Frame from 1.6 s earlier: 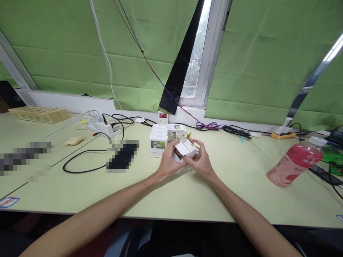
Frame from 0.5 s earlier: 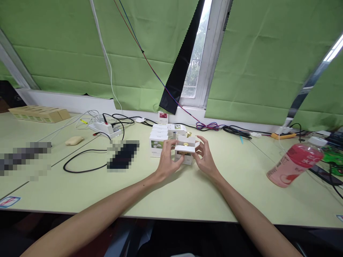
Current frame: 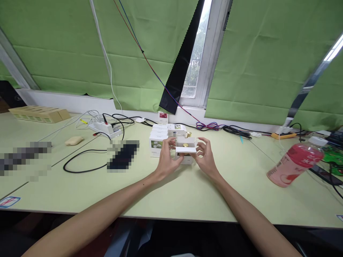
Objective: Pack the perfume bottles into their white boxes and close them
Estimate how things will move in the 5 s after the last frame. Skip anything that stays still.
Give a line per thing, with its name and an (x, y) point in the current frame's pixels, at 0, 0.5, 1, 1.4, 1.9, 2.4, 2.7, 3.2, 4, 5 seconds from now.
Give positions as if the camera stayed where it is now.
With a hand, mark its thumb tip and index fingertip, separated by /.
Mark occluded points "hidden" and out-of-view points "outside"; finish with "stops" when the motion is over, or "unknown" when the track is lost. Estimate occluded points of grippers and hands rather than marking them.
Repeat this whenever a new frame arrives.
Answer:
left hand: (183, 153)/(176, 139) (185, 153)/(177, 141) (185, 153)/(178, 142) (185, 153)/(179, 143) (184, 153)/(180, 144) (184, 153)/(181, 145) (184, 153)/(183, 142) (185, 154)/(182, 140) (185, 153)/(178, 142) (184, 152)/(185, 143)
right hand: (189, 152)/(198, 139) (190, 150)/(197, 142) (191, 151)/(196, 144) (190, 151)/(194, 144) (189, 151)/(193, 145) (188, 152)/(192, 146) (188, 152)/(191, 144) (187, 153)/(191, 142) (187, 153)/(194, 136) (187, 152)/(194, 144)

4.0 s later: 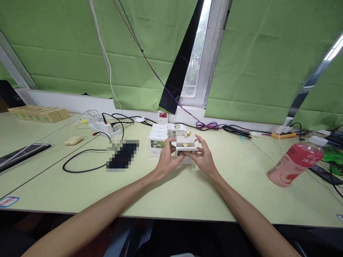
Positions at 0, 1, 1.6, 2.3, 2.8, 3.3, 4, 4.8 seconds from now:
left hand: (185, 153)/(178, 142) (184, 151)/(185, 143) (184, 153)/(187, 146) (184, 155)/(188, 148) unknown
right hand: (186, 152)/(193, 136) (187, 152)/(193, 144) (187, 152)/(192, 145) stops

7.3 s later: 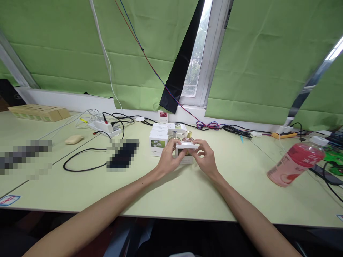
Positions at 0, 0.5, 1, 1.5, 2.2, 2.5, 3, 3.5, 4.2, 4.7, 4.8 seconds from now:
left hand: (185, 150)/(182, 146) (185, 148)/(183, 145) (184, 146)/(183, 145) (182, 144)/(182, 145) (182, 144)/(176, 143) (182, 144)/(179, 140) (183, 144)/(182, 142) stops
right hand: (190, 149)/(192, 145) (194, 146)/(192, 144) (195, 144)/(192, 144) stops

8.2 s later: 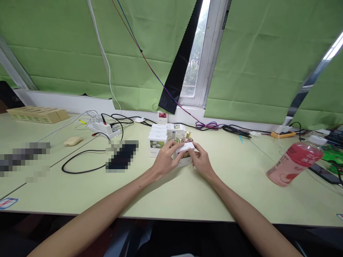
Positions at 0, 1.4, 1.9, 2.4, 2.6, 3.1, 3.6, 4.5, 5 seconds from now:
white perfume box with yellow flower picture: (184, 153) (158, 151) stops
left hand: (184, 151)/(186, 145) (187, 159)/(186, 162) (189, 161)/(186, 164) (184, 158)/(186, 158) (188, 161)/(184, 169) (191, 172)/(184, 178) stops

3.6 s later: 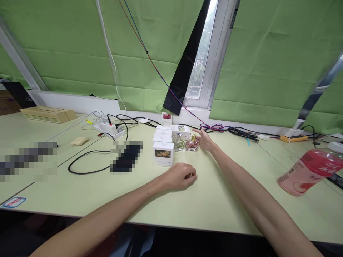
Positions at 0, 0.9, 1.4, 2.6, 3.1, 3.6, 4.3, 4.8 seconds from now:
white perfume box with green picture: (181, 130) (181, 130) (182, 130) (215, 138) (205, 151) (199, 153) (194, 156) (193, 161)
left hand: (196, 177)/(191, 182) (195, 177)/(191, 182) (196, 177)/(192, 182) (196, 177)/(192, 181) (191, 165)/(188, 171) (187, 161)/(187, 166) (197, 164)/(190, 142) (196, 163)/(190, 141)
right hand: (202, 127)/(192, 130) (200, 123)/(189, 130) (196, 124)/(188, 131) (217, 124)/(215, 124) (206, 133)/(203, 134) (200, 136)/(198, 139) (193, 138)/(194, 149) (188, 143)/(190, 153)

